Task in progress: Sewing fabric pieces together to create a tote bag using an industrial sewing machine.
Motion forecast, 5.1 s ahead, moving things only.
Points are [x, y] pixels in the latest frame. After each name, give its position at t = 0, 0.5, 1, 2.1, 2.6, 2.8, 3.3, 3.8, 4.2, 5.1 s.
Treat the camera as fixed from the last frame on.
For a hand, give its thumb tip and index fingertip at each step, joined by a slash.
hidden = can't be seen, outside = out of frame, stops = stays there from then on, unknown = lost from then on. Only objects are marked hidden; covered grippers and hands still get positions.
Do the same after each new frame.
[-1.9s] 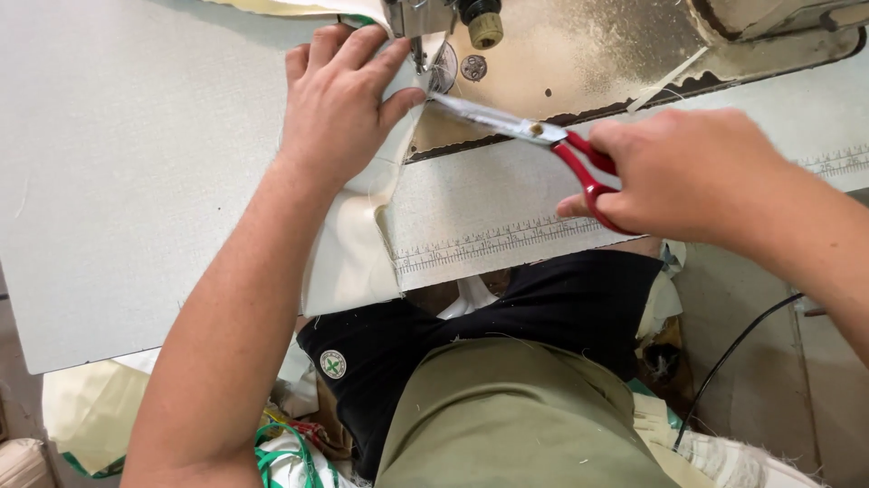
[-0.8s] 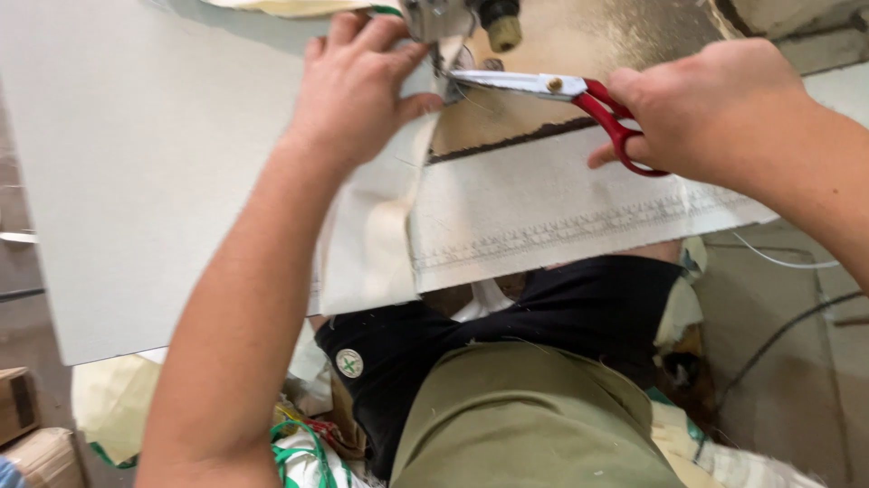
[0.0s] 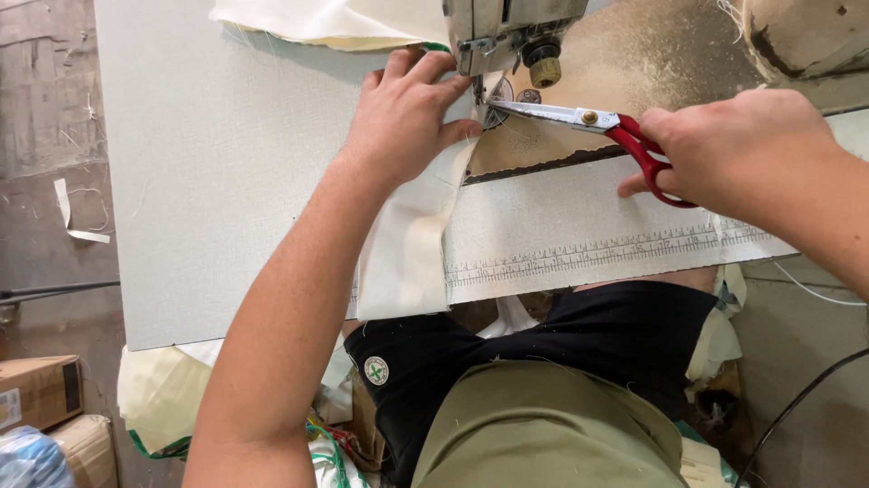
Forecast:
red-handled scissors: [607, 123] [712, 119] [710, 109] [711, 101] stops
cream and white tote bag with green handles: [387, 41] [382, 13] outside [340, 6] [320, 1] [305, 24] [227, 146] [221, 134] [318, 135] [304, 108]
left hand: [480, 129]/[468, 79] [411, 68]/[419, 17] [319, 34]/outside [259, 88]/[267, 45] [181, 5]/outside [197, 63]/[208, 63] [343, 19]/[273, 81] [477, 233]/[476, 227] [469, 177]/[435, 104] [469, 188]/[441, 97]
right hand: [638, 180]/[683, 156] [672, 177]/[744, 194] [689, 176]/[728, 145] [464, 342]/[468, 298] [470, 327]/[464, 325] [470, 327]/[466, 329] [493, 246]/[504, 214] [442, 107]/[451, 119] [471, 78]/[499, 90] [472, 138]/[472, 123]

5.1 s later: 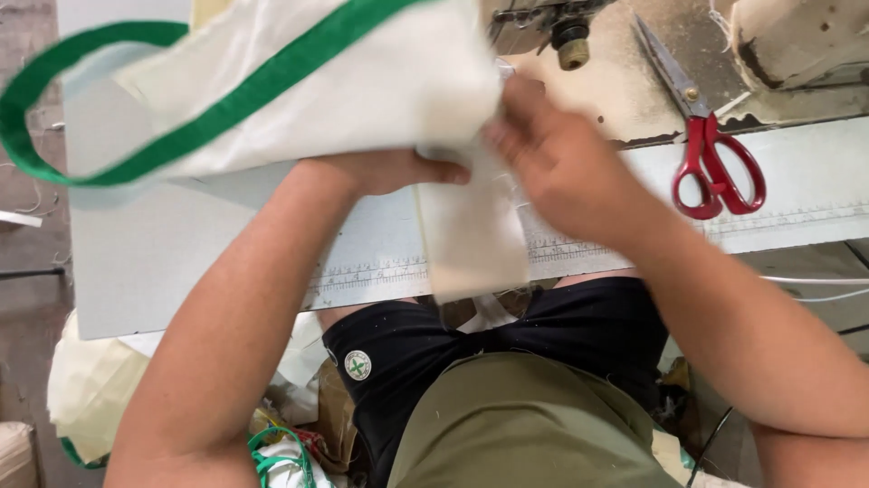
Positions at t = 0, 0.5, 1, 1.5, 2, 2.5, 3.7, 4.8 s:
cream and white tote bag with green handles: [306, 88] [333, 95] [306, 174] [305, 157] [309, 160] [314, 167] [300, 175] [332, 203]
left hand: [469, 184]/[441, 90] [420, 358]/[426, 281] [426, 477]/[456, 388] [491, 159]/[494, 113] [507, 171]/[498, 119] [503, 164]/[495, 113] [466, 232]/[415, 142] [477, 299]/[481, 311]
right hand: [488, 130]/[484, 116] [506, 188]/[533, 201] [478, 228]/[492, 217] [495, 227]/[504, 221] unknown

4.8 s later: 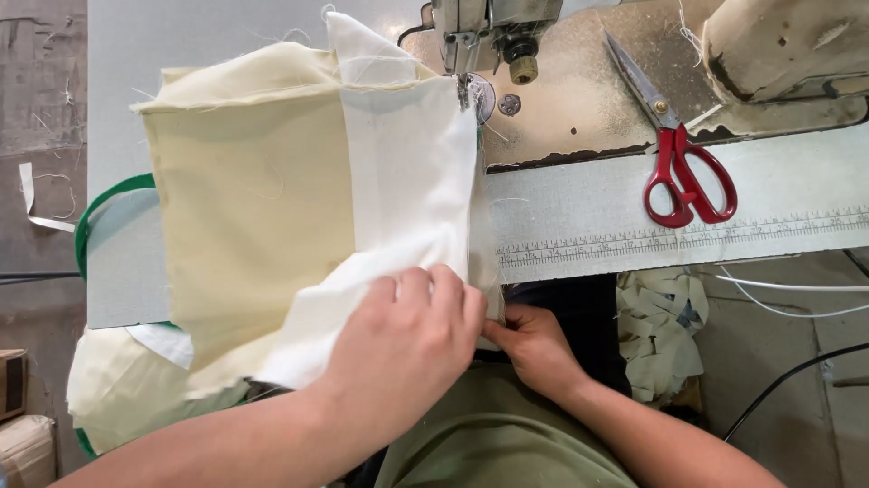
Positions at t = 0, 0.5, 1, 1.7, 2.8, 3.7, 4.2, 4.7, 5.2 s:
cream and white tote bag with green handles: [312, 210] [313, 210] [305, 201] [310, 169] [322, 191] [307, 185] [316, 192] [312, 179] [309, 137]
left hand: [435, 300]/[440, 312] [456, 315]/[445, 311] [461, 193]/[457, 154] [461, 164]/[456, 120] [383, 317]/[439, 278] [337, 290]/[362, 279] [476, 320]/[483, 271] [467, 214]/[461, 153] [463, 177]/[456, 116]
right hand: [476, 321]/[491, 339] [479, 212]/[457, 201] [472, 218]/[463, 215] [477, 214]/[468, 171] [478, 319]/[462, 319] [500, 220]/[526, 152] [486, 234]/[473, 238] [476, 257]/[469, 226] [476, 226]/[464, 182]

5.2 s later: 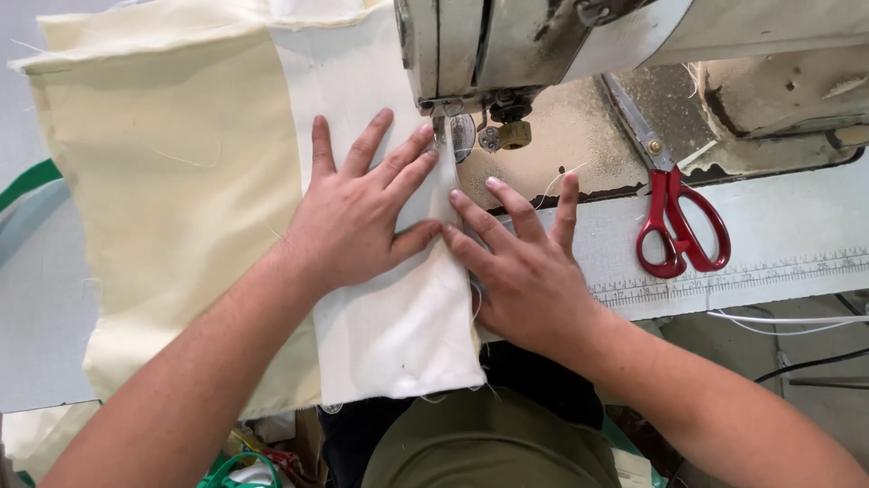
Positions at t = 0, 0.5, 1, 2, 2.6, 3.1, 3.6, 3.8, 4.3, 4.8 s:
cream and white tote bag with green handles: [258, 203] [260, 227] [281, 221] [284, 220] [265, 225] [268, 227] [257, 214] [256, 207] [257, 184] [248, 175]
left hand: [443, 225]/[433, 150] [11, 336]/[46, 312] [20, 360]/[36, 330] [276, 258]/[205, 206] [278, 236]/[302, 231] [428, 363]/[426, 318] [415, 277]/[408, 245] [417, 285]/[444, 266] [429, 293]/[442, 286] [454, 291]/[425, 231]
right hand: [458, 279]/[445, 230] [543, 344]/[533, 303] [473, 374]/[468, 351] [460, 371]/[446, 358] [450, 362]/[451, 364] [451, 368]/[433, 351] [458, 340]/[462, 301] [456, 344]/[474, 314] [490, 273]/[466, 256] [459, 236]/[450, 200]

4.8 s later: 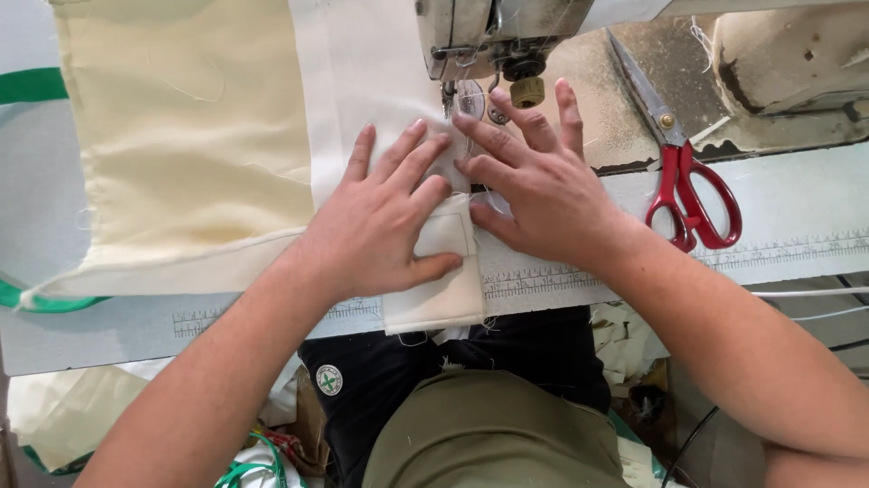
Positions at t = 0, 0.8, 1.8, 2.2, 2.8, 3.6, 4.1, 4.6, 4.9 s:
cream and white tote bag with green handles: [258, 136] [253, 116] [270, 153] [268, 139] [269, 139] [265, 128] [263, 105] [266, 106] [259, 108]
left hand: [463, 262]/[434, 202] [464, 244]/[436, 176] [441, 274]/[454, 254] [439, 258]/[458, 241] [447, 234]/[456, 222] [457, 234]/[459, 229] [431, 184]/[436, 204] [454, 193]/[448, 197] [452, 188]/[450, 196]
right hand: [468, 209]/[459, 172] [459, 198]/[455, 148] [470, 307]/[489, 282] [465, 307]/[487, 274] [474, 291]/[473, 252] [507, 180]/[465, 155] [482, 164]/[461, 140] [519, 194]/[496, 183] [480, 198]/[476, 175]

